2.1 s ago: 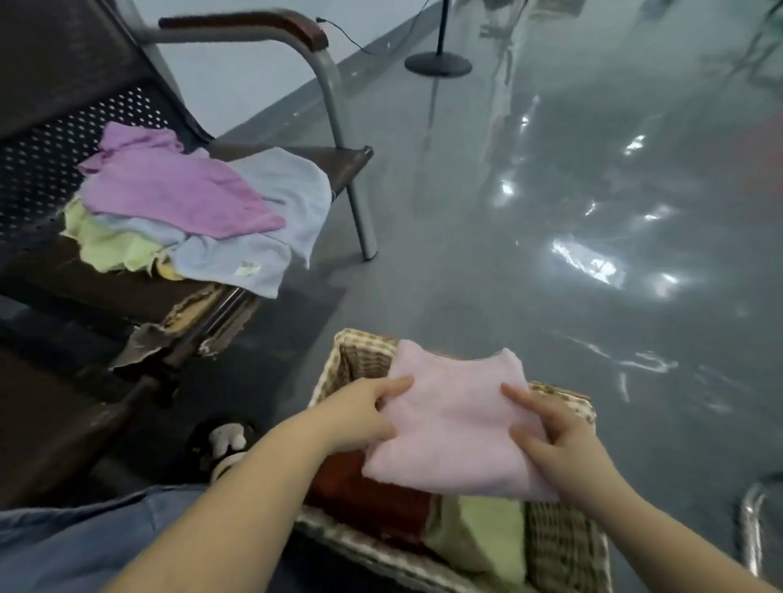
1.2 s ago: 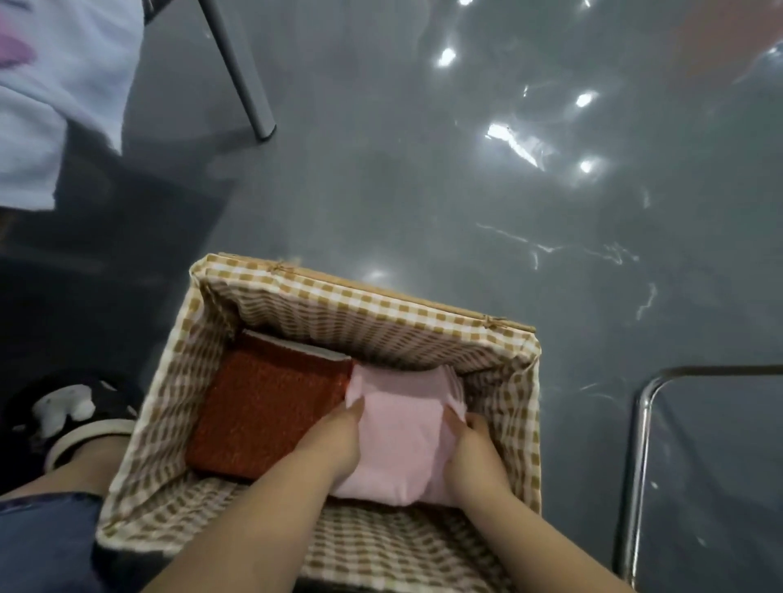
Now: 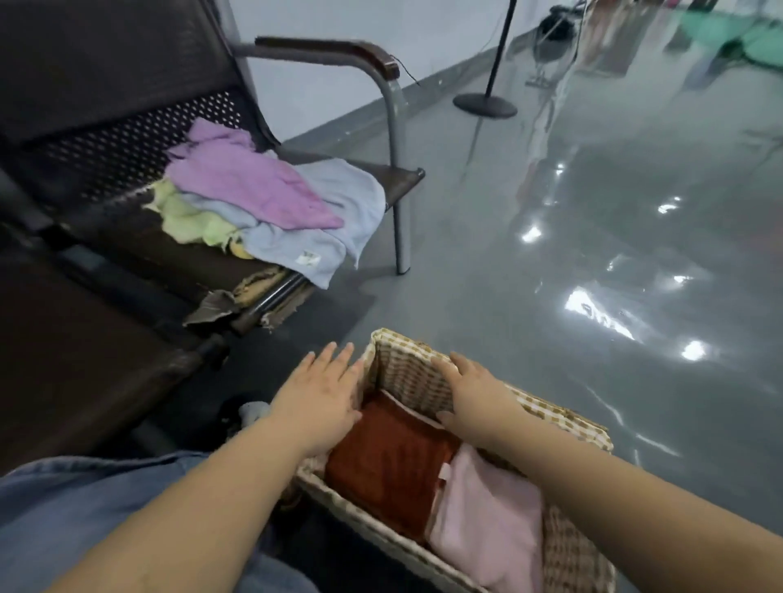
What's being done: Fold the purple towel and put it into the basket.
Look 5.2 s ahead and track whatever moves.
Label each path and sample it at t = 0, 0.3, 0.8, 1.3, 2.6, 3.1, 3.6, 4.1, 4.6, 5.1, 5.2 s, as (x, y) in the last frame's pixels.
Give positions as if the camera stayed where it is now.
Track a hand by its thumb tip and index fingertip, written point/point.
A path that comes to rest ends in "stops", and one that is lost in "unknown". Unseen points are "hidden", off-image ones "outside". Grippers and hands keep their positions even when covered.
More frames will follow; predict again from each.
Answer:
purple towel: (245, 178) (245, 178) (245, 178) (266, 197) (107, 311) (54, 422) outside outside outside outside outside
left hand: (366, 399)/(363, 343) (268, 364)/(259, 314) (282, 258)/(271, 231) (291, 230)/(286, 224) outside outside outside outside outside outside outside
right hand: (437, 409)/(430, 350) (366, 332)/(351, 280) (298, 250)/(292, 213) (300, 214)/(311, 221) outside outside outside outside outside outside outside

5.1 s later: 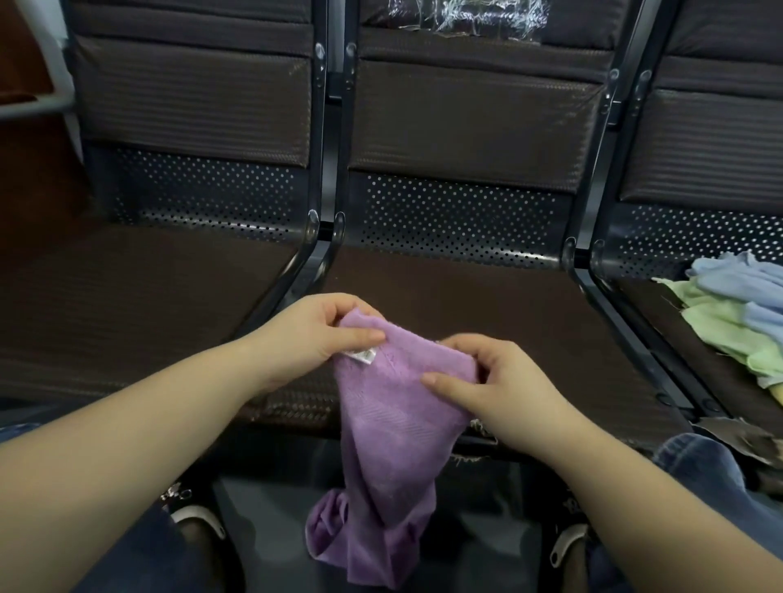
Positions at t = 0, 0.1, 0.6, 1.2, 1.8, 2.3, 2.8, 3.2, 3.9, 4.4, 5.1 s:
purple towel: (391, 446) (389, 451) (362, 454) (410, 483) (424, 455) (427, 424) (432, 375) (435, 367) (426, 397) (430, 417) (430, 400)
left hand: (388, 343)/(390, 333) (377, 358)/(384, 328) (289, 323)/(268, 332) (262, 431)/(258, 411) (358, 359)/(324, 320) (394, 352)/(340, 313) (402, 298)/(361, 267) (398, 278)/(372, 251) (337, 388)/(320, 350) (325, 394)/(308, 399) (277, 337)/(303, 328)
right hand: (419, 381)/(419, 367) (421, 387)/(441, 395) (469, 432)/(505, 433) (569, 411)/(587, 419) (493, 386)/(546, 348) (467, 359)/(515, 335) (462, 303)/(495, 284) (469, 279)/(488, 261) (468, 387)/(489, 352) (537, 410)/(552, 408) (594, 387)/(575, 382)

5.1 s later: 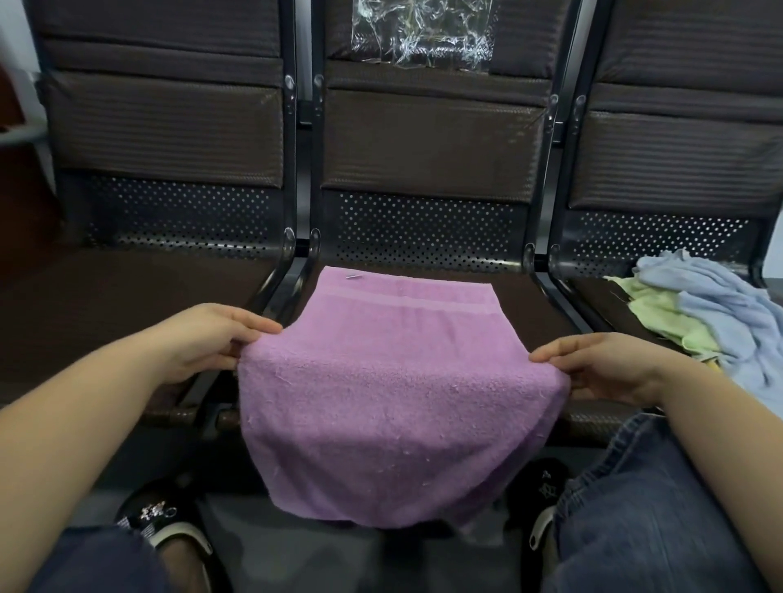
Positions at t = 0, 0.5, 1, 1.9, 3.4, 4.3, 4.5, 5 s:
purple towel: (404, 391) (411, 384) (401, 396) (396, 407) (407, 410) (406, 338) (408, 359) (412, 349)
left hand: (260, 342)/(284, 334) (269, 334)/(270, 338) (262, 296)/(277, 303) (342, 312)/(338, 330) (265, 319)/(261, 341) (352, 274)/(335, 228) (367, 322)/(356, 262) (293, 372)/(289, 353)
right hand: (547, 369)/(530, 366) (535, 352)/(543, 361) (549, 325)/(549, 353) (457, 321)/(457, 338) (535, 332)/(543, 354) (470, 292)/(484, 243) (457, 319)/(490, 261) (519, 374)/(539, 359)

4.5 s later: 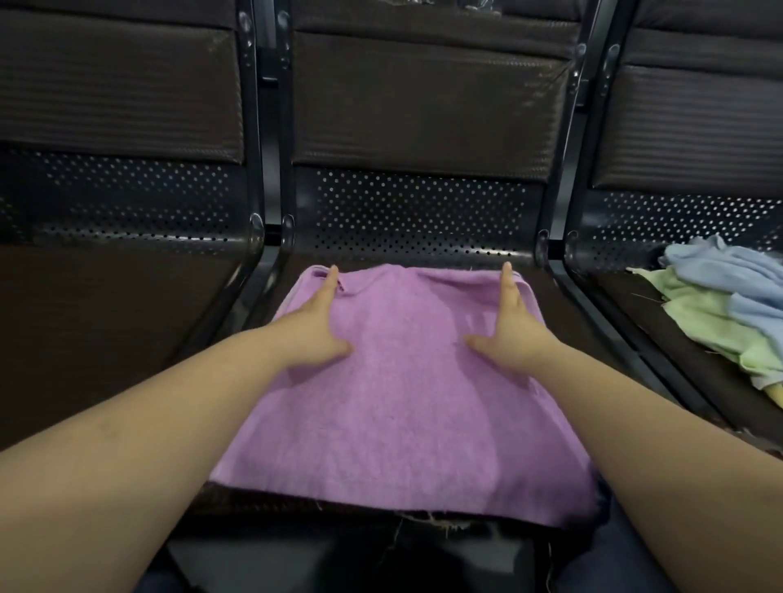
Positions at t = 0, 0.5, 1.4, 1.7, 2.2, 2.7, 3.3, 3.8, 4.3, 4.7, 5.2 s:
purple towel: (406, 389) (411, 385) (414, 387) (408, 379) (404, 381) (410, 381) (412, 383) (415, 415) (396, 339) (405, 364) (399, 368)
left hand: (353, 344)/(337, 265) (254, 423)/(250, 392) (234, 411)/(243, 391) (231, 406)/(235, 385) (231, 424)/(215, 436) (258, 435)/(259, 410) (232, 414)/(235, 435) (108, 288)/(202, 270) (236, 281)/(260, 256) (332, 348)/(352, 336) (332, 355)/(369, 349)
right hand: (466, 335)/(508, 260) (550, 416)/(572, 389) (571, 435)/(574, 438) (562, 446)/(579, 447) (538, 450)/(567, 452) (548, 438)/(561, 436) (578, 437)/(587, 437) (716, 360)/(630, 331) (578, 279)/(567, 259) (482, 353)/(473, 343) (474, 355)/(459, 347)

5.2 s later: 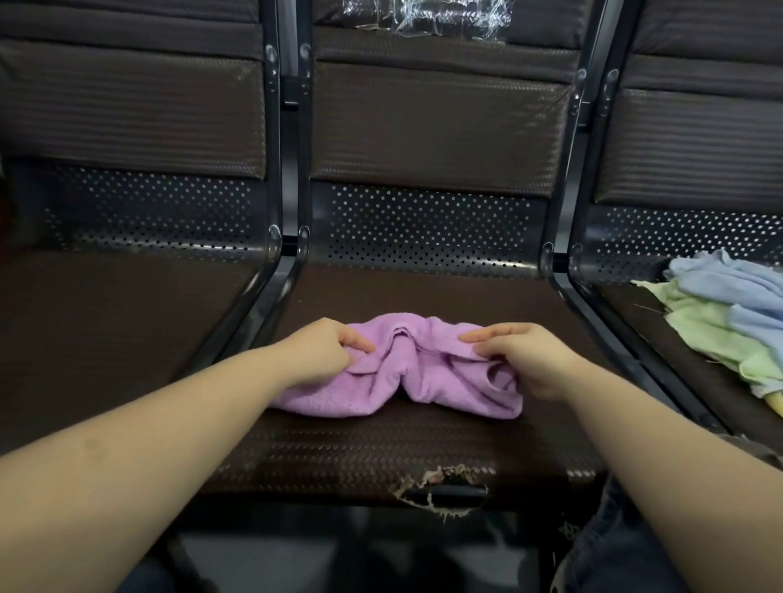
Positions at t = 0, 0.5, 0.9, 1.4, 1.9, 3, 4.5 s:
purple towel: (404, 367) (387, 472) outside (403, 487) (403, 457) (401, 412) (405, 408)
left hand: (342, 354)/(377, 350) (273, 442)/(316, 445) (211, 532)/(247, 558) (220, 416)/(255, 422) (239, 312)/(271, 297) (239, 284)/(276, 270) (386, 395)/(337, 345)
right hand: (475, 356)/(461, 348) (518, 451)/(503, 450) (597, 532)/(580, 557) (600, 423)/(579, 428) (564, 332)/(538, 311) (569, 313)/(539, 298) (426, 396)/(472, 355)

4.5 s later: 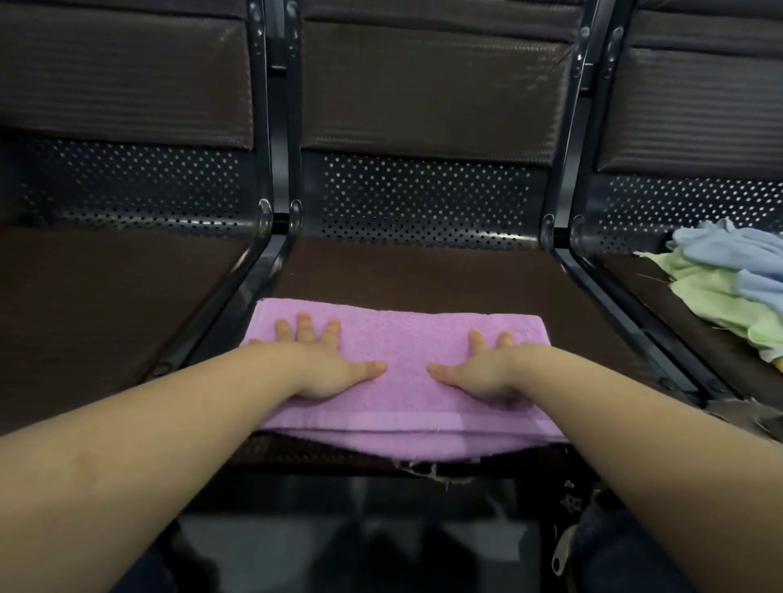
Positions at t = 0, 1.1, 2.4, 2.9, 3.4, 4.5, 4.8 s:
purple towel: (404, 379) (417, 339) (396, 345) (460, 336) (451, 358) (397, 389) (417, 401)
left hand: (383, 365)/(332, 316) (238, 388)/(275, 341) (299, 397)/(316, 365) (437, 242)/(441, 253) (401, 303)/(372, 316) (329, 379)/(324, 318) (340, 387)/(366, 347)
right hand: (426, 365)/(472, 325) (269, 375)/(274, 335) (440, 262)/(419, 295) (533, 304)/(533, 314) (508, 350)/(529, 347) (469, 390)/(443, 333) (488, 397)/(463, 354)

